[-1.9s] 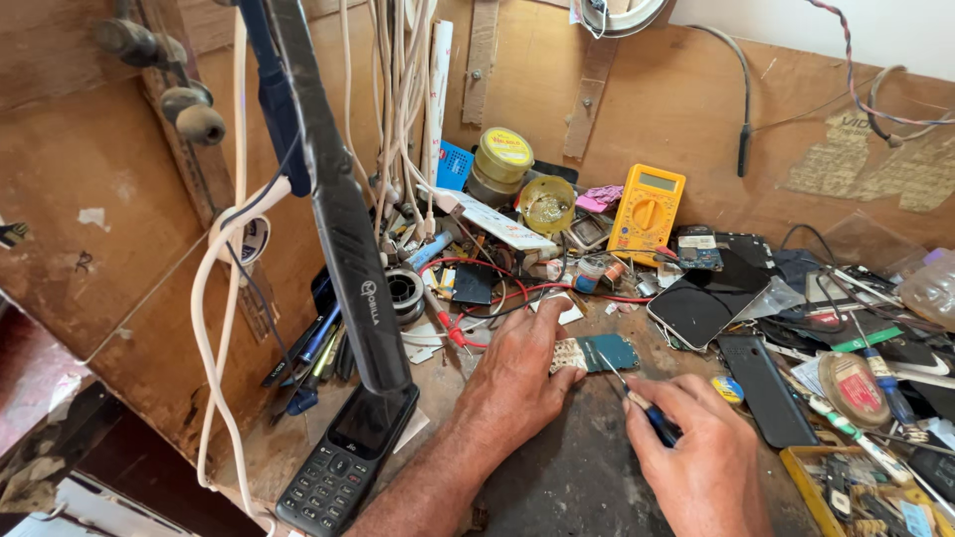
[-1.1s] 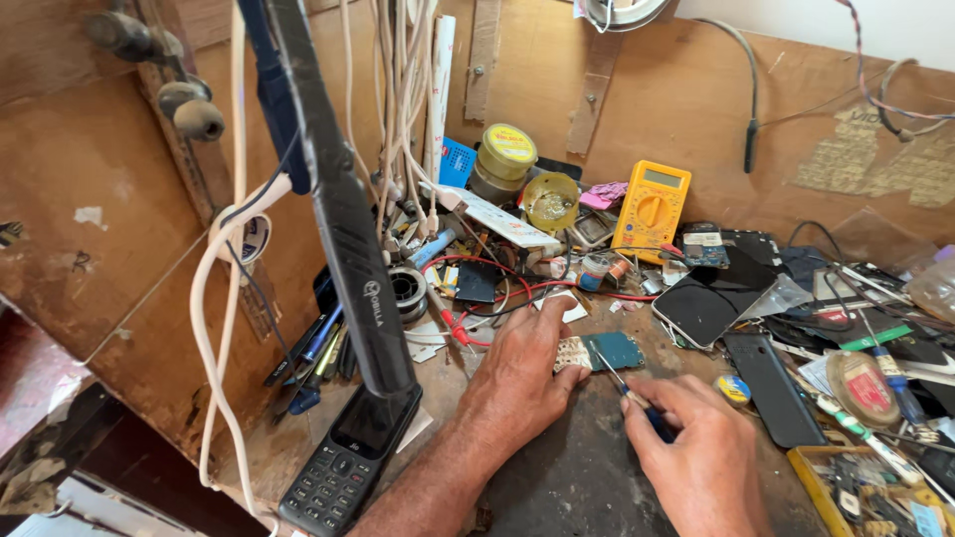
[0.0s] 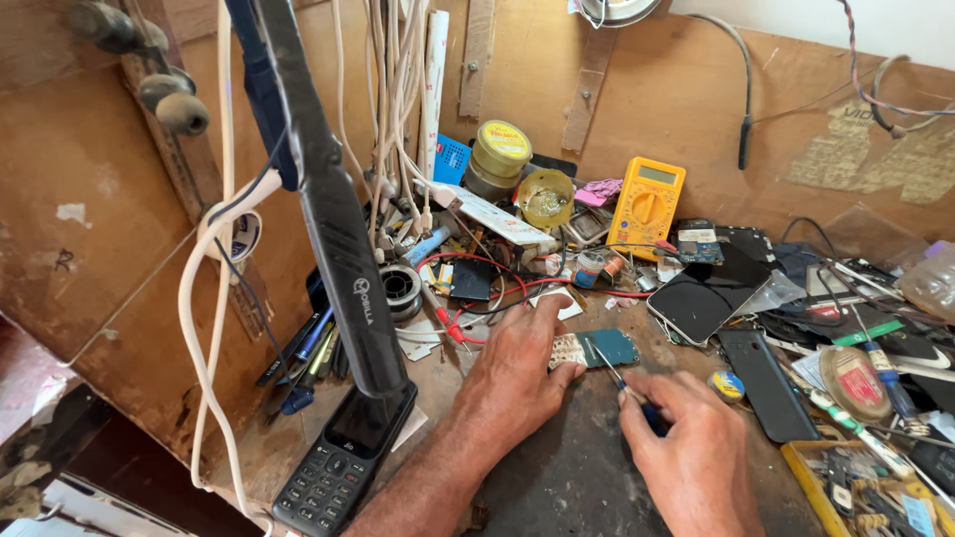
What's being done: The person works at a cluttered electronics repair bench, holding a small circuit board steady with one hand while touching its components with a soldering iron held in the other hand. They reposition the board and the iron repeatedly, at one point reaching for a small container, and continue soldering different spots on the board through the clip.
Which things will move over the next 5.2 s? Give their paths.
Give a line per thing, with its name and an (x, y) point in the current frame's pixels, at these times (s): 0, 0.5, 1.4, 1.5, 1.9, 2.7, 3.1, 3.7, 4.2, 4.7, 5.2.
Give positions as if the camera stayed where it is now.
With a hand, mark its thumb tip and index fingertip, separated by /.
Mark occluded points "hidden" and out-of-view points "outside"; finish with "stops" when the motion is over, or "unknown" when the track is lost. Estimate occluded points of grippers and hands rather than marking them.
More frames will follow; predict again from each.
blue-handled screwdriver: (636, 398) (630, 386) (636, 406) (640, 413) (636, 385) (631, 388) (635, 389) (633, 387) (639, 413) (663, 411) (634, 395)
right hand: (626, 401)/(632, 380) (619, 388)/(626, 367) (627, 412)/(628, 380) (632, 421)/(631, 386) (626, 391)/(632, 368) (621, 393)/(627, 373) (625, 390)/(631, 369) (622, 392)/(629, 372) (629, 417)/(633, 395) (650, 411)/(655, 385) (640, 399)/(644, 384)

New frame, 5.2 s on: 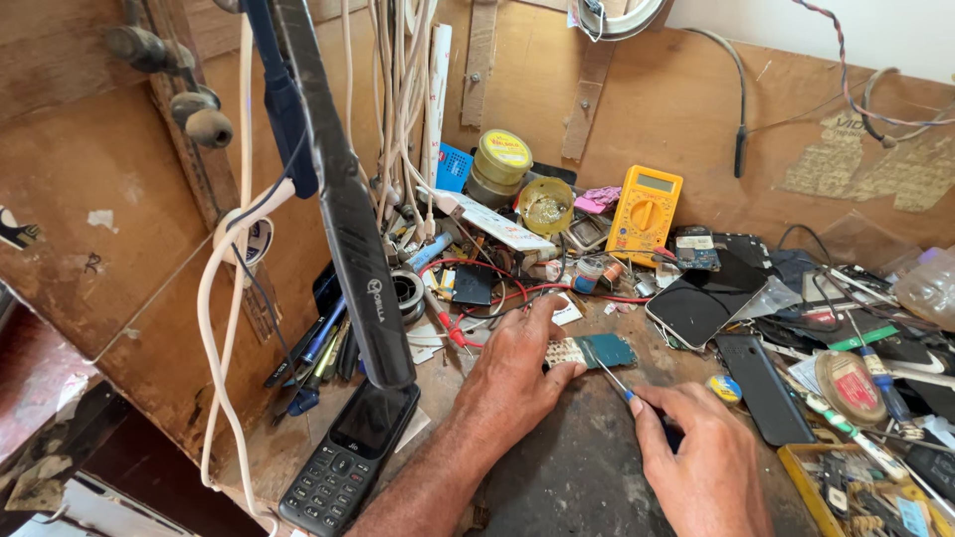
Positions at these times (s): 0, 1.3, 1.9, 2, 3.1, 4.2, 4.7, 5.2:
blue-handled screwdriver: (634, 400) (635, 396) (632, 412) (633, 415) (671, 371) (667, 370) stops
left hand: (579, 371)/(560, 303) (580, 371)/(561, 302) (581, 371)/(562, 303) (580, 373)/(561, 304) (564, 337)/(554, 295) (466, 320)/(471, 318) (463, 308)/(467, 306) (439, 337)/(478, 313)
right hand: (640, 404)/(643, 388) (634, 396)/(642, 391) (618, 415)/(625, 393) (619, 419)/(624, 393) (662, 371)/(674, 352) (659, 369)/(669, 352) stops

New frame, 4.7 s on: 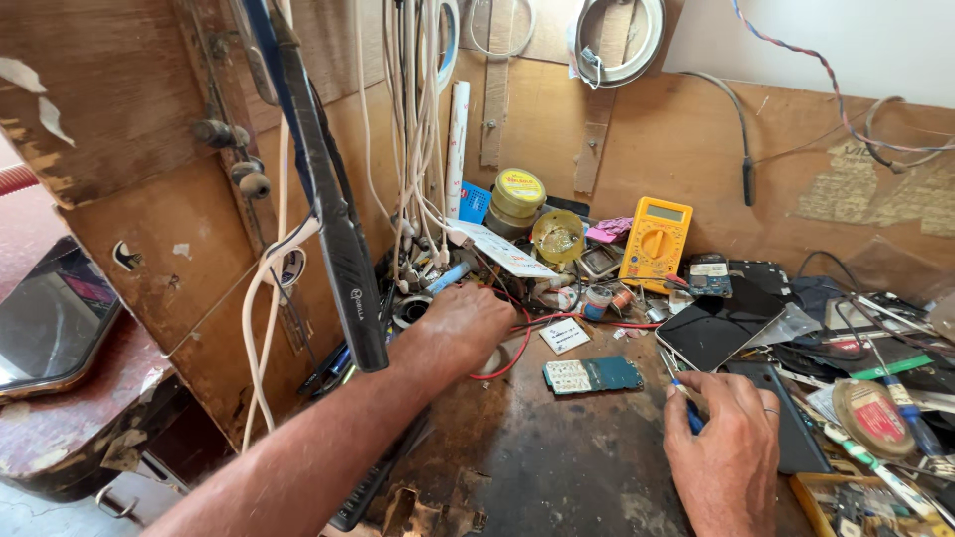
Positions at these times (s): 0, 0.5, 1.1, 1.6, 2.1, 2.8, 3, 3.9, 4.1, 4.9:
small greyish-white round spool: (488, 359) (488, 359) (488, 359) (488, 359) (488, 359) (488, 359) (488, 359) (488, 359) (489, 356) (507, 315)
left hand: (485, 333)/(489, 332) (461, 360)/(499, 338) (457, 363)/(486, 342) (470, 342)/(476, 335) (475, 344)/(481, 338) (482, 350)/(489, 341) (481, 352)/(488, 342) (469, 353)/(497, 340) (467, 364)/(502, 340) (517, 337)/(511, 300)

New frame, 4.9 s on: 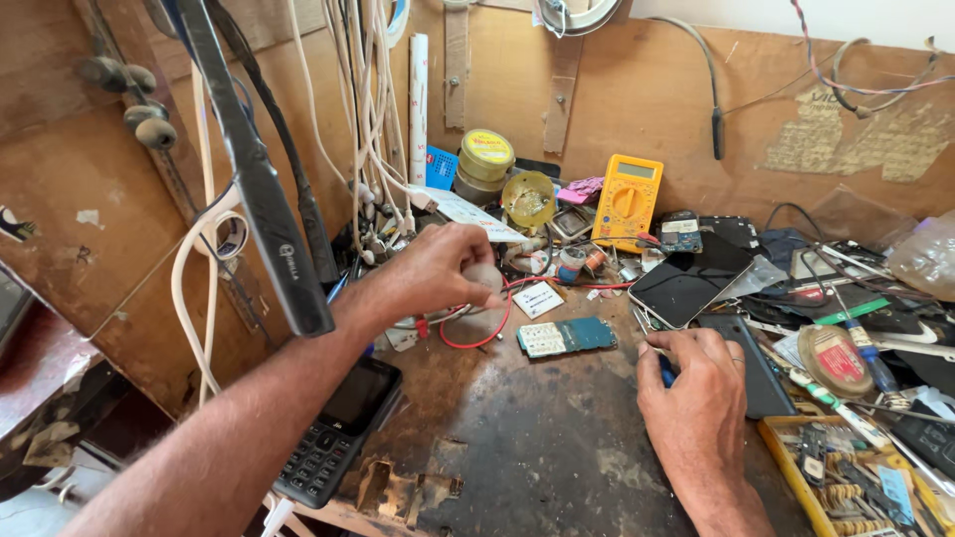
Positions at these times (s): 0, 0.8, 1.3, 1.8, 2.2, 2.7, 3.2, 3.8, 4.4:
small teal circuit board with white keypad: (566, 337) (566, 337) (566, 337) (564, 325) (571, 330) (590, 333) (586, 321) (575, 331) (591, 330)
blue-handled screwdriver: (660, 358) (641, 353) (644, 360) hidden hidden hidden hidden hidden (641, 359)
small greyish-white round spool: (480, 283) (550, 333) (566, 346) (523, 321) (527, 332) (524, 335) (535, 305) (513, 337) (534, 316)
left hand: (492, 306)/(484, 268) (577, 344)/(567, 318) (587, 357)/(584, 328) (550, 324)/(535, 299) (551, 335)/(538, 304) (550, 340)/(534, 307) (544, 302)/(541, 280) (534, 341)/(515, 307) (556, 324)/(530, 276)
right hand: (647, 350)/(655, 341) (609, 348)/(618, 332) (614, 349)/(618, 351) (599, 357)/(606, 306) (589, 363)/(606, 305) (608, 347)/(618, 337) (603, 360)/(601, 330) (597, 355)/(577, 298) (600, 348)/(617, 285)

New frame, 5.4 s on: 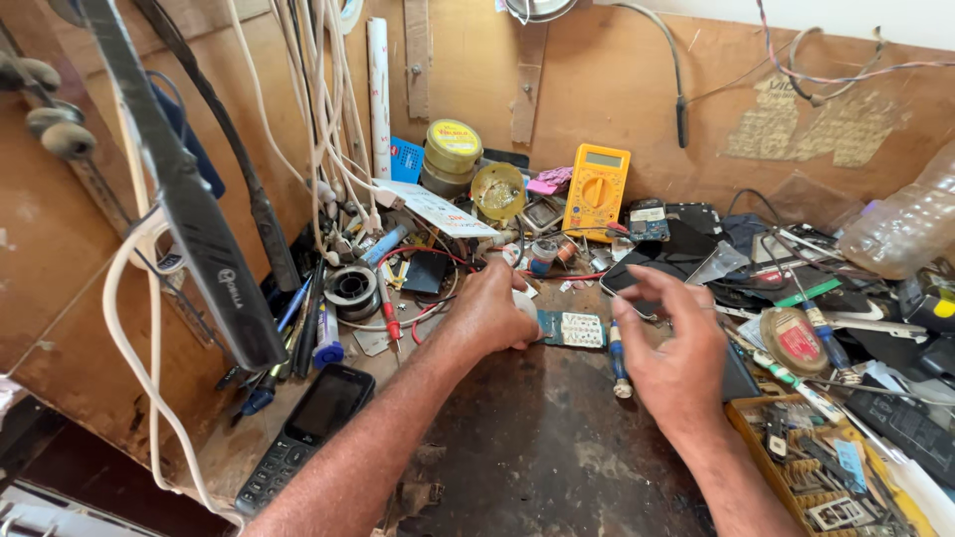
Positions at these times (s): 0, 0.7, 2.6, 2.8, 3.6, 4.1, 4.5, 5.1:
small teal circuit board with white keypad: (566, 330) (534, 324) (571, 330) stops
small greyish-white round spool: (521, 310) (488, 305) (528, 310) stops
purple soldering iron: hidden outside hidden hidden (675, 387) (660, 399) (649, 396) (649, 396)
left hand: (530, 329)/(514, 284) (506, 326)/(492, 290) (538, 333)/(524, 290) (536, 334)/(522, 295) (540, 333)/(525, 294) stops
right hand: (622, 304)/(637, 271) outside unknown

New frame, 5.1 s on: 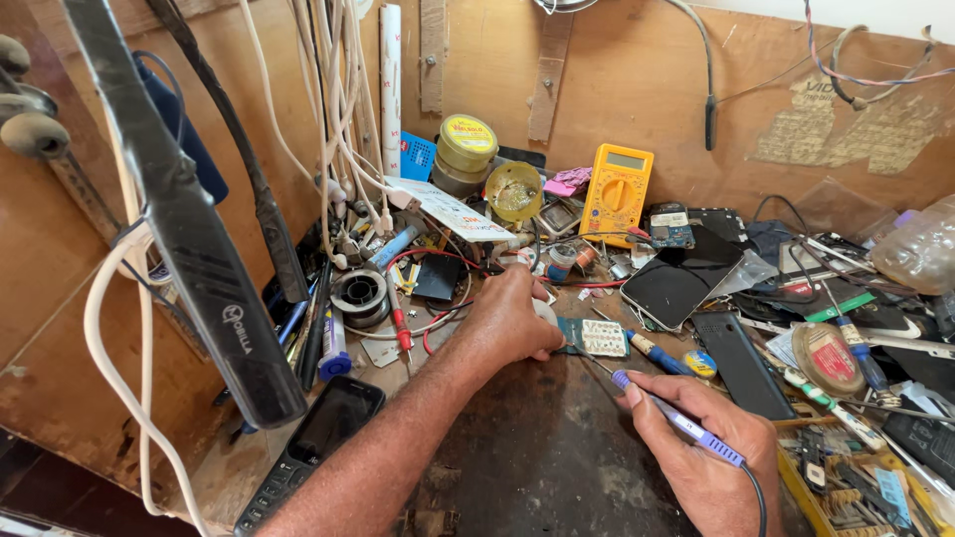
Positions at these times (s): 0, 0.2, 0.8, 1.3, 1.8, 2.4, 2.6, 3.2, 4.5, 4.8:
left hand: (556, 339)/(538, 298) (555, 338)/(539, 298) (553, 340)/(534, 300) (546, 338)/(537, 296) (549, 331)/(544, 289) (552, 332)/(546, 291) (553, 333)/(547, 291) (551, 338)/(545, 293) (547, 330)/(535, 289) (556, 319)/(539, 277)
right hand: (628, 393)/(630, 382) (636, 395)/(632, 379) (630, 399)/(629, 379) (646, 389)/(646, 370) (647, 390)/(645, 373) (630, 398)/(634, 377) (626, 398)/(630, 374) (628, 397)/(631, 380) (650, 385)/(648, 364) (651, 386)/(648, 366)

